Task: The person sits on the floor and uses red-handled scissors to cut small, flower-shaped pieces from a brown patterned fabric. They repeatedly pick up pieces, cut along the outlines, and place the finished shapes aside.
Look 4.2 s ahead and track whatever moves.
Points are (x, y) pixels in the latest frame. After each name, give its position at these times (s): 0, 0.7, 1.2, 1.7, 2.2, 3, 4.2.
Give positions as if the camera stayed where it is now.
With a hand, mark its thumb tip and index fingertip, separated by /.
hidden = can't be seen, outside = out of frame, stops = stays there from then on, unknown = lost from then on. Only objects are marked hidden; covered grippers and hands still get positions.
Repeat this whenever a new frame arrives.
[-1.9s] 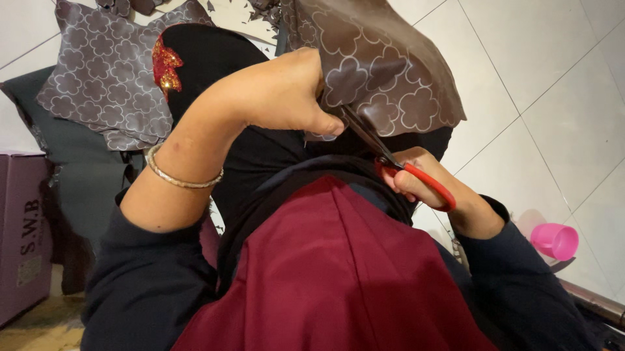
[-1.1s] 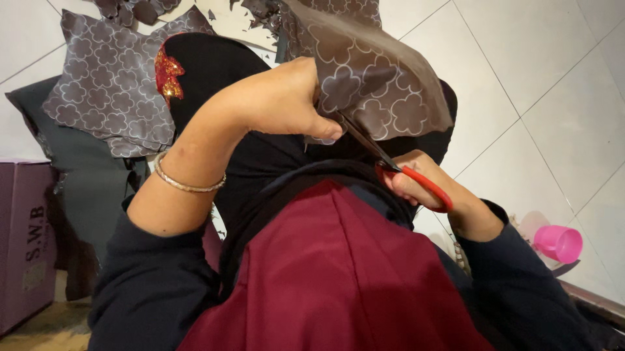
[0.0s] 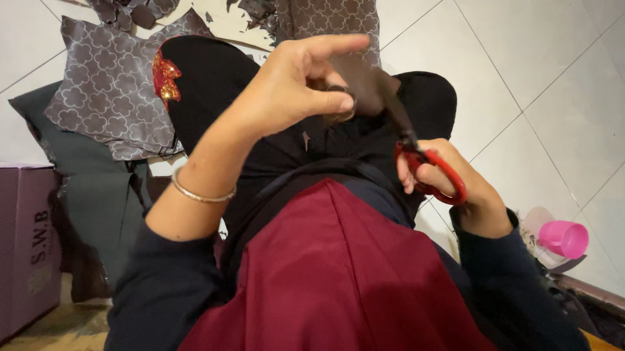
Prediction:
red-handled scissors: (410, 146) (455, 111) (415, 133) (389, 151) (389, 152) (391, 157) (393, 160)
brown patterned fabric sheet: (366, 86) (323, 46) stops
small flower-shaped brown fabric piece: (338, 103) (393, 118) (370, 108) (369, 111) (368, 113) (365, 118) (360, 115)
left hand: (351, 105)/(368, 43) (374, 96)/(391, 105) (375, 111)/(378, 95) (379, 113)/(367, 95) (379, 114)/(366, 100) (376, 118)/(363, 102) (374, 125)/(355, 96)
right hand: (417, 170)/(402, 174) (411, 132)/(396, 132) (410, 165)/(381, 131) (393, 186)/(358, 149) (401, 184)/(367, 166) (411, 188)/(380, 180) (413, 190)/(391, 186)

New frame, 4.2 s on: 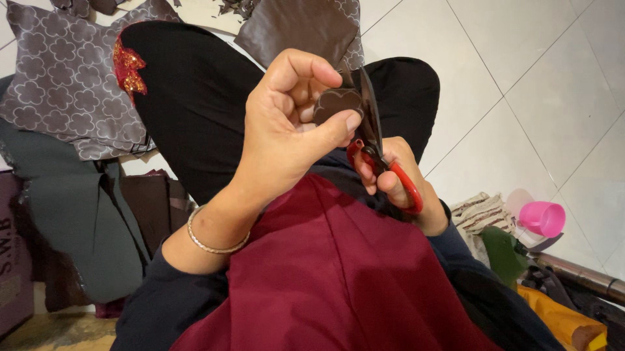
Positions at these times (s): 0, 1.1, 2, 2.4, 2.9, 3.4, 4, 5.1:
red-handled scissors: (375, 152) (373, 147) (393, 91) (379, 82) (361, 83) (368, 93) (381, 97) (352, 134)
small flower-shaped brown fabric piece: (338, 106) (344, 104) (345, 110) (340, 90) (321, 100) (332, 93) (333, 103) (323, 99)
left hand: (353, 116)/(331, 86) (358, 112)/(341, 83) (337, 85)/(349, 103) (325, 80)/(336, 80) (316, 96)/(324, 81) (320, 91)/(316, 82) (334, 102)/(335, 87) (337, 101)/(325, 78)
right hand: (395, 184)/(374, 178) (395, 178)/(368, 177) (362, 112)/(351, 117) (349, 99)/(346, 109) (335, 99)/(330, 99) (336, 111)/(333, 110) (345, 118)/(343, 124) (358, 167)/(336, 152)

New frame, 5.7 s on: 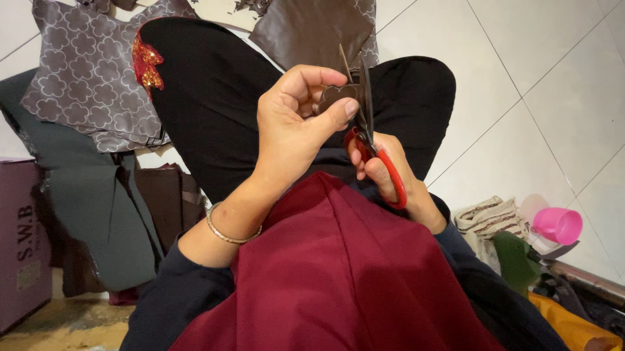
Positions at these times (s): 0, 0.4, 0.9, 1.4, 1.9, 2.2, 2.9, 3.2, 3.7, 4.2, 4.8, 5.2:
red-handled scissors: (367, 137) (368, 138) (368, 138) (370, 139) (371, 134) (367, 130) (363, 128) (363, 131) (414, 115) (412, 121) (410, 125) (407, 125)
small flower-shaped brown fabric piece: (338, 100) (338, 103) (340, 104) (337, 106) (330, 104) (325, 100) (320, 95) (317, 94) hidden hidden hidden hidden
left hand: (352, 102)/(342, 81) (351, 104)/(343, 83) (353, 106)/(344, 86) (350, 108)/(341, 89) (346, 110)/(328, 85) (341, 108)/(323, 82) (335, 102)/(318, 75) (332, 101)/(315, 74) unknown
right hand: (376, 168)/(359, 163) (386, 172)/(354, 159) (384, 171)/(361, 164) (391, 172)/(370, 170) (387, 171)/(374, 160) (386, 168)/(369, 157) (380, 157)/(367, 159) (377, 152)/(373, 160) (403, 120)/(397, 139) (405, 122)/(400, 144) (400, 128)/(397, 147) (397, 128)/(396, 147)

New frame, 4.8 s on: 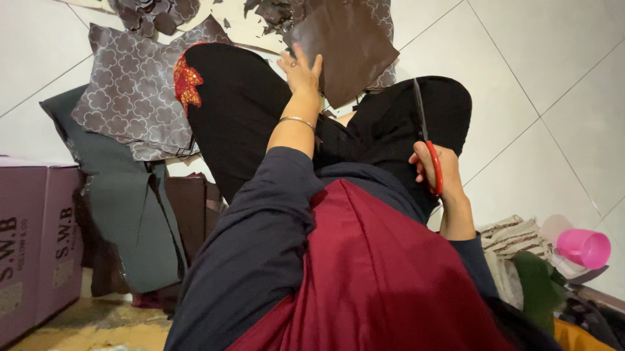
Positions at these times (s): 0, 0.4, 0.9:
left hand: (308, 82)/(322, 45) (336, 83)/(349, 70) (330, 97)/(343, 82)

